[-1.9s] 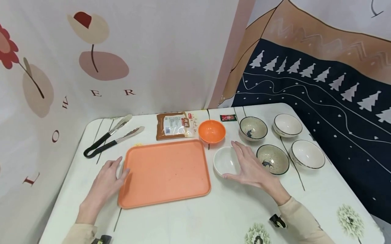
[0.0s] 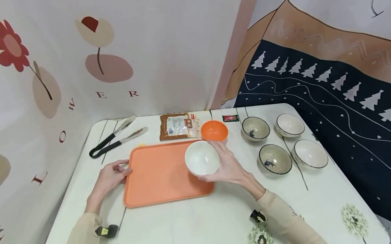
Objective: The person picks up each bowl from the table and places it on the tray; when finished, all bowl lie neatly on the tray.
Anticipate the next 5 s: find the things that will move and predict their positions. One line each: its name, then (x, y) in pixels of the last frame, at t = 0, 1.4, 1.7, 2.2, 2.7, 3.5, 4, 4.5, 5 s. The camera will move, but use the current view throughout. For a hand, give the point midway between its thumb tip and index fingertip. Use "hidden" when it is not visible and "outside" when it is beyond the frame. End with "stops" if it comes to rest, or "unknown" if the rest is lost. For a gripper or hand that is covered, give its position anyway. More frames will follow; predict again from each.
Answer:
plain white bowl: (202, 159) (138, 187) (131, 191) stops
orange bowl: (214, 131) (214, 131) (214, 131) (214, 131) (214, 131) (214, 131) (214, 131) (213, 132) (194, 128)
right hand: (197, 158) (133, 187) (127, 191) (127, 190) (156, 154) (199, 124) (208, 129) (211, 131) (192, 128)

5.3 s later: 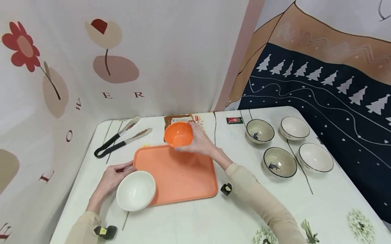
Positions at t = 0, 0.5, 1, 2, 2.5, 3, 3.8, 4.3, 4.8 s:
orange bowl: (179, 135) (151, 148) (142, 151) stops
right hand: (176, 134) (149, 147) (139, 151) (143, 144) (174, 130) (206, 122) (254, 128) (270, 142) (275, 157)

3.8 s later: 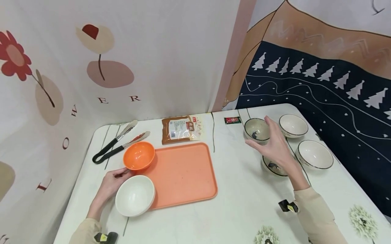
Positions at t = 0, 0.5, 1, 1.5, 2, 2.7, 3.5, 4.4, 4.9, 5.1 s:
grey-green bowl with blue motif: (278, 163) (278, 163) (278, 163) (278, 161) (278, 158) (252, 153) (217, 164) (187, 177) (179, 184) (176, 185)
right hand: (252, 128) (268, 141) (274, 155) (276, 161) (276, 159) (249, 153) (214, 164) (184, 177) (176, 184) (173, 185)

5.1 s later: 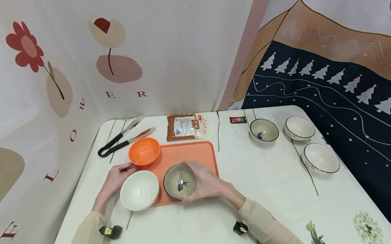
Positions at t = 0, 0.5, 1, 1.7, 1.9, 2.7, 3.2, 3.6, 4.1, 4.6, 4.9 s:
right hand: (178, 182) (173, 183) (172, 183) (171, 179) (171, 177) (179, 166) (209, 140) (233, 127) (257, 121) (262, 127) (261, 130)

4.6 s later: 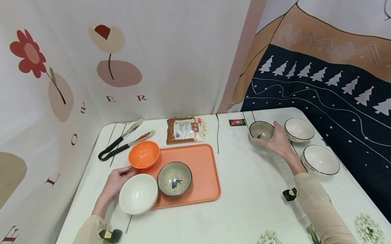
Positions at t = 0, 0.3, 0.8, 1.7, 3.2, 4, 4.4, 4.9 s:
grey-green bowl with blue motif: (262, 133) (262, 132) (260, 131) (221, 136) (182, 148) (174, 150) stops
right hand: (261, 130) (261, 132) (258, 131) (218, 136) (178, 148) (169, 149) (171, 147) (173, 147)

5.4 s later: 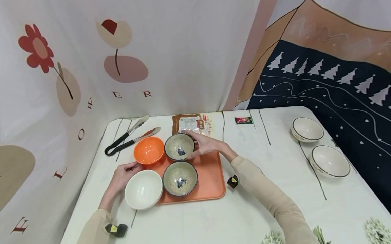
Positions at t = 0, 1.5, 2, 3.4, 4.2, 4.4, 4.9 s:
white bowl with dark rim: (331, 162) (331, 162) (331, 162) (312, 156) (263, 160) (249, 164) (222, 177)
right hand: (180, 144) (296, 135) (330, 150) (310, 155) (257, 160) (244, 164) (216, 177)

